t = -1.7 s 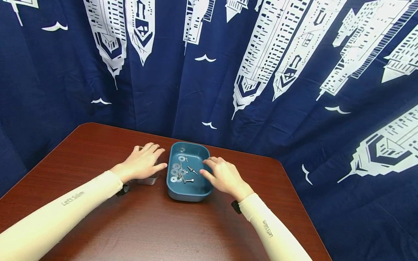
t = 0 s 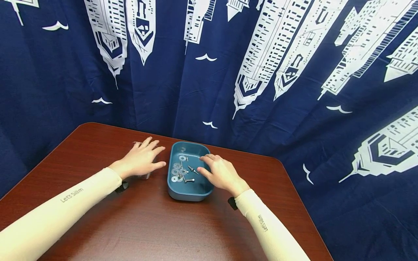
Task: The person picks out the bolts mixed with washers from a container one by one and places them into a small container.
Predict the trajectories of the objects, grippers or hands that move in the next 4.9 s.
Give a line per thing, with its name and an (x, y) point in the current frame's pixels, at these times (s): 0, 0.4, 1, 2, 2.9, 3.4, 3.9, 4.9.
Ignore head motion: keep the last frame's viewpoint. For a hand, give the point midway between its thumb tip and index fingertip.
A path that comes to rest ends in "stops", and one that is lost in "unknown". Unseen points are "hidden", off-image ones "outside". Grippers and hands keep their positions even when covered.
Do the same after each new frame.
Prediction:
left hand: (169, 155) (180, 159) stops
right hand: (203, 164) (203, 162) (201, 159) (194, 158) stops

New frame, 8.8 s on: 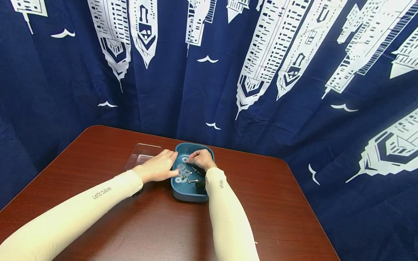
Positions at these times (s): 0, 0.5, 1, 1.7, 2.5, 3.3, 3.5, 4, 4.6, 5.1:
short silver bolt: (188, 161) (189, 158) (188, 154) (187, 151) (180, 150) (166, 148) (162, 148) (156, 148) (150, 151) (148, 154)
left hand: (182, 162) (182, 162) (183, 162) (180, 158) (162, 152) (145, 151) (143, 151) (141, 152) stops
right hand: (192, 161) (193, 158) (193, 155) (192, 152) (186, 150) (172, 148) (169, 148) (162, 148) (157, 150) (155, 153)

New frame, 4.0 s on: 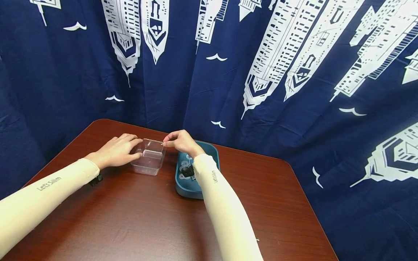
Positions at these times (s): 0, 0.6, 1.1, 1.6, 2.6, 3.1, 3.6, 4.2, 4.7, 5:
short silver bolt: (162, 144) (156, 147) (154, 149) (152, 149) (155, 171) stops
left hand: (147, 147) (146, 149) (146, 149) (146, 149) (146, 148) (146, 148) (150, 147) (161, 148) (167, 149) (172, 150)
right hand: (168, 144) (163, 146) (160, 149) (158, 149) (162, 148) (167, 147) (174, 147) (183, 147) (187, 149) (189, 150)

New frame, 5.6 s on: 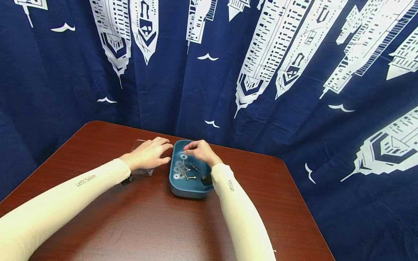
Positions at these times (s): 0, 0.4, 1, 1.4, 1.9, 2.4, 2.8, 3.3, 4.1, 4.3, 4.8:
right hand: (189, 152) (190, 154) (190, 155) (190, 157) (189, 158) (188, 159) (188, 160) (187, 160) (187, 162) stops

